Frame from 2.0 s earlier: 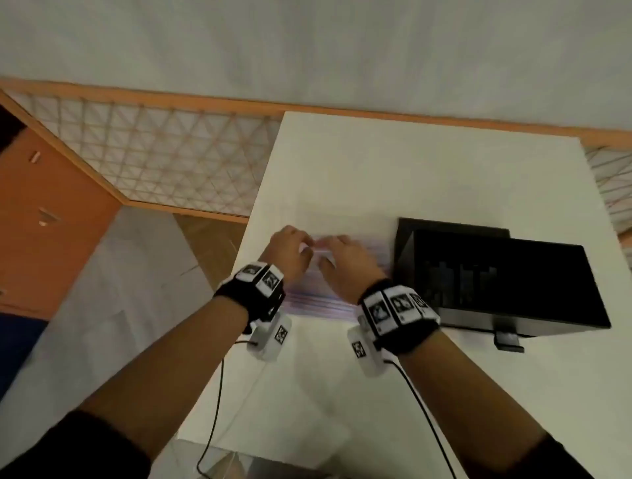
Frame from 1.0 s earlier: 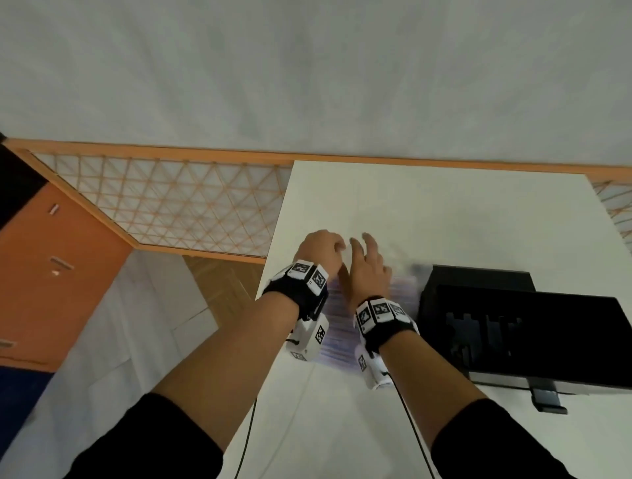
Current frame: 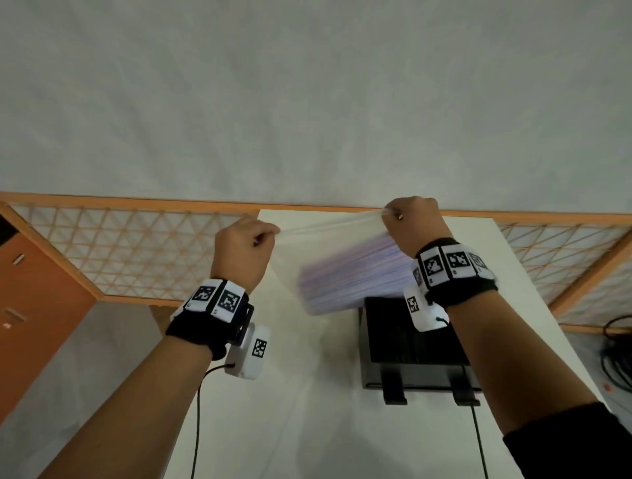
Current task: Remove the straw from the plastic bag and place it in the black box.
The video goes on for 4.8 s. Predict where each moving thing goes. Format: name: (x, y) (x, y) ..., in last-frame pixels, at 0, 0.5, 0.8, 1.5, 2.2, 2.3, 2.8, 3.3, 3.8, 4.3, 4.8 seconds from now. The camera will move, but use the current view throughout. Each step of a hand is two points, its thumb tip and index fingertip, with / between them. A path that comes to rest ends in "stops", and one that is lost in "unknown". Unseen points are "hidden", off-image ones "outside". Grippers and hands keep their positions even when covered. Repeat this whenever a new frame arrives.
clear plastic bag: (341, 259) (369, 272) (376, 275) (328, 290) (352, 282) (349, 277) (400, 239) (430, 333) (434, 309) (430, 308) (426, 308)
bundle of pink and blue straws: (354, 275) (373, 284) (359, 294) (324, 306) (349, 287) (349, 274) (395, 240) (422, 333) (422, 298) (421, 304) (417, 308)
left hand: (265, 233)/(276, 231) (357, 258)/(357, 249) (356, 255)/(359, 258) (305, 239)/(321, 245) (309, 321)/(301, 279) (331, 332)/(302, 264) (365, 290)/(327, 222) (367, 291)/(360, 313) (374, 299)/(381, 319) (403, 364)/(378, 288) (398, 359)/(383, 284)
right hand: (392, 210)/(392, 227) (398, 231)/(380, 227) (417, 234)/(413, 225) (388, 285)/(379, 288) (414, 286)/(387, 226) (413, 289)/(392, 221) (467, 243)/(491, 162) (459, 315)/(458, 275) (475, 328)/(462, 276) (470, 309)/(463, 285) (466, 327)/(462, 297)

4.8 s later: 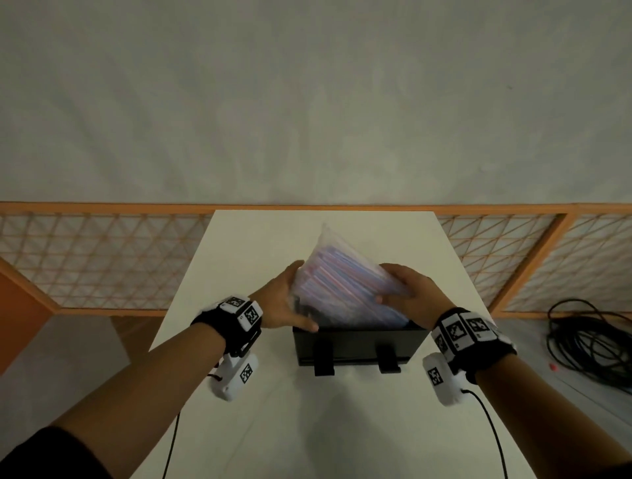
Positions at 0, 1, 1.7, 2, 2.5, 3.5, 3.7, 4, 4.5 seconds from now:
clear plastic bag: (344, 281) (336, 285) (331, 278) (337, 281) (333, 282) (341, 276) (344, 265) (352, 266) (351, 265)
bundle of pink and blue straws: (348, 288) (341, 297) (331, 296) (337, 300) (333, 302) (330, 306) (333, 299) (350, 305) (347, 310)
left hand: (317, 328)/(309, 264) (298, 344)/(285, 257) (318, 234)/(319, 234) (318, 224)/(320, 222) (315, 224)/(319, 222) (319, 246)/(320, 252) (312, 231)/(320, 239) (307, 239)/(312, 246) (313, 231)/(321, 235)
right hand: (377, 296)/(377, 271) (373, 264)/(366, 266) (377, 259)/(372, 262) (385, 250)/(381, 254) (368, 264)/(368, 251) (394, 311)/(395, 291) (414, 284)/(413, 294) (434, 255)/(418, 256) (414, 280)/(419, 277)

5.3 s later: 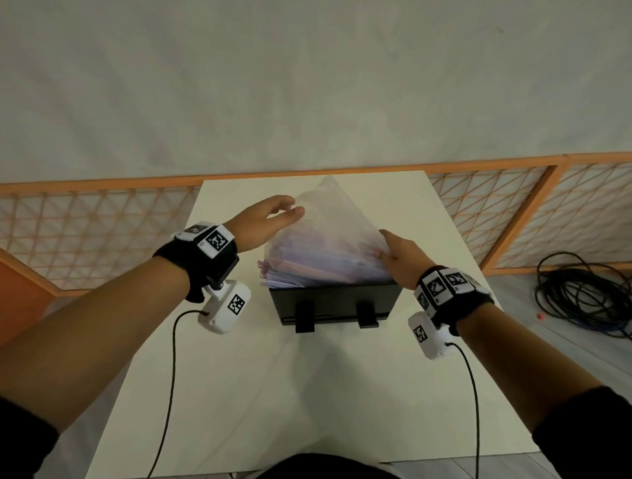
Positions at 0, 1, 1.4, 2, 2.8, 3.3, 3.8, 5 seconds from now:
clear plastic bag: (328, 232) (344, 237) (339, 241) (342, 247) (352, 219) (356, 213) (373, 196) (327, 108)
bundle of pink and blue straws: (324, 263) (322, 259) (315, 258) (313, 262) (336, 265) stops
left hand: (305, 208)/(298, 207) (301, 241)/(300, 219) (300, 220)/(308, 216) (314, 242)/(308, 202) (323, 292)/(328, 232) (312, 289)/(320, 234) (348, 276)/(336, 217) (356, 185)/(333, 136)
right hand: (375, 249)/(371, 236) (366, 216)/(370, 216) (331, 242)/(343, 214) (334, 234)/(343, 213) (379, 228)/(381, 222) (401, 218)/(397, 226) (420, 181)/(408, 186) (344, 163)/(344, 147)

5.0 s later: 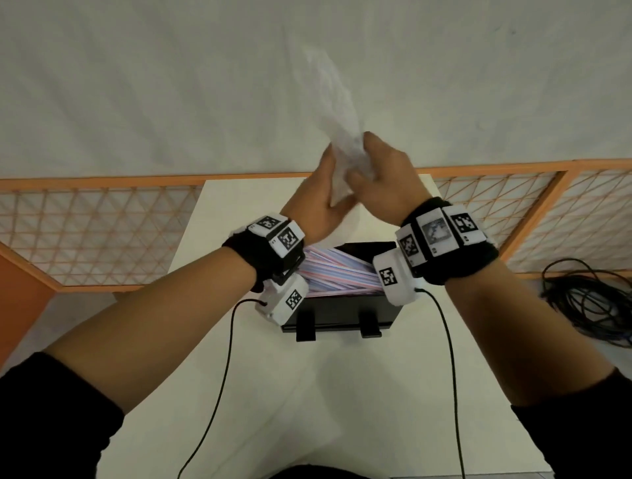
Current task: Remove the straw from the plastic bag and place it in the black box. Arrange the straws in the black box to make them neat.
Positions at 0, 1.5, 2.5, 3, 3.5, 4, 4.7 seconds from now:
clear plastic bag: (334, 114) (234, 279) (234, 279) hidden hidden hidden hidden
bundle of pink and blue straws: (341, 274) (320, 276) (313, 282) (316, 283) (334, 285) (316, 280) (314, 280)
single blue straw: hidden (176, 276) (220, 256) (340, 226) hidden hidden hidden
left hand: (362, 193)/(339, 142) (208, 274)/(209, 269) (203, 285)/(203, 281) (283, 240)/(298, 228) (300, 261)/(321, 249) (266, 247)/(261, 238) (331, 331)/(343, 250)
right hand: (350, 171)/(350, 154) (353, 304)/(352, 264) (345, 310)/(349, 266) (345, 305)/(352, 262) (364, 272)/(366, 253) (338, 305)/(354, 257) (344, 305)/(332, 264)

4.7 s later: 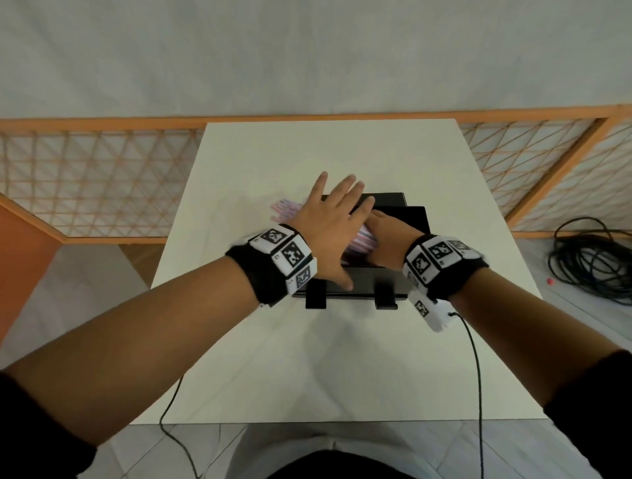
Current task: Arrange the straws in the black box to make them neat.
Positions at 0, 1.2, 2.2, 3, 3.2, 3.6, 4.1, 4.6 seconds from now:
bundle of pink and blue straws: (336, 229) (316, 234) (320, 237) (338, 231) (335, 232) (352, 231) (358, 232) (356, 235)
left hand: (354, 283)/(368, 196) (315, 289)/(341, 204) (294, 278)/(324, 205) (301, 150)/(283, 138) (298, 172)/(308, 193) (379, 250)/(356, 168) (338, 284)/(363, 201) (323, 283)/(365, 205)
right hand: (364, 256)/(352, 213) (353, 269)/(354, 252) (321, 310)/(339, 259) (373, 241)/(381, 213) (353, 257)/(363, 220) (372, 257)/(381, 243) (352, 307)/(359, 257) (340, 292)/(361, 256)

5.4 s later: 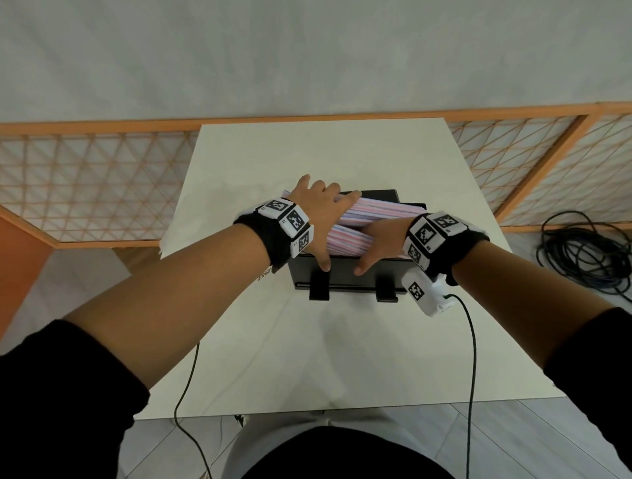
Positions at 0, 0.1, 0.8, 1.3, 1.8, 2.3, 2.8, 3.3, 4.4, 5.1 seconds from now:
bundle of pink and blue straws: (354, 225) (354, 224) (356, 225) (352, 230) (352, 231) (352, 233) (351, 229) (359, 225) (370, 228) (355, 232)
left hand: (328, 269)/(355, 190) (329, 270)/(355, 191) (348, 257)/(354, 192) (340, 261)/(353, 196) (330, 274)/(353, 198) (327, 268)/(351, 195) (334, 263)/(351, 192) (343, 260)/(355, 189) (350, 248)/(354, 192) (342, 245)/(354, 203)
right hand: (350, 272)/(357, 243) (355, 268)/(362, 244) (370, 244)/(366, 226) (355, 271)/(361, 246) (353, 278)/(368, 243) (363, 272)/(373, 242) (371, 262)/(372, 240) (394, 249)/(394, 236) (396, 198)/(397, 202) (386, 213)/(398, 191)

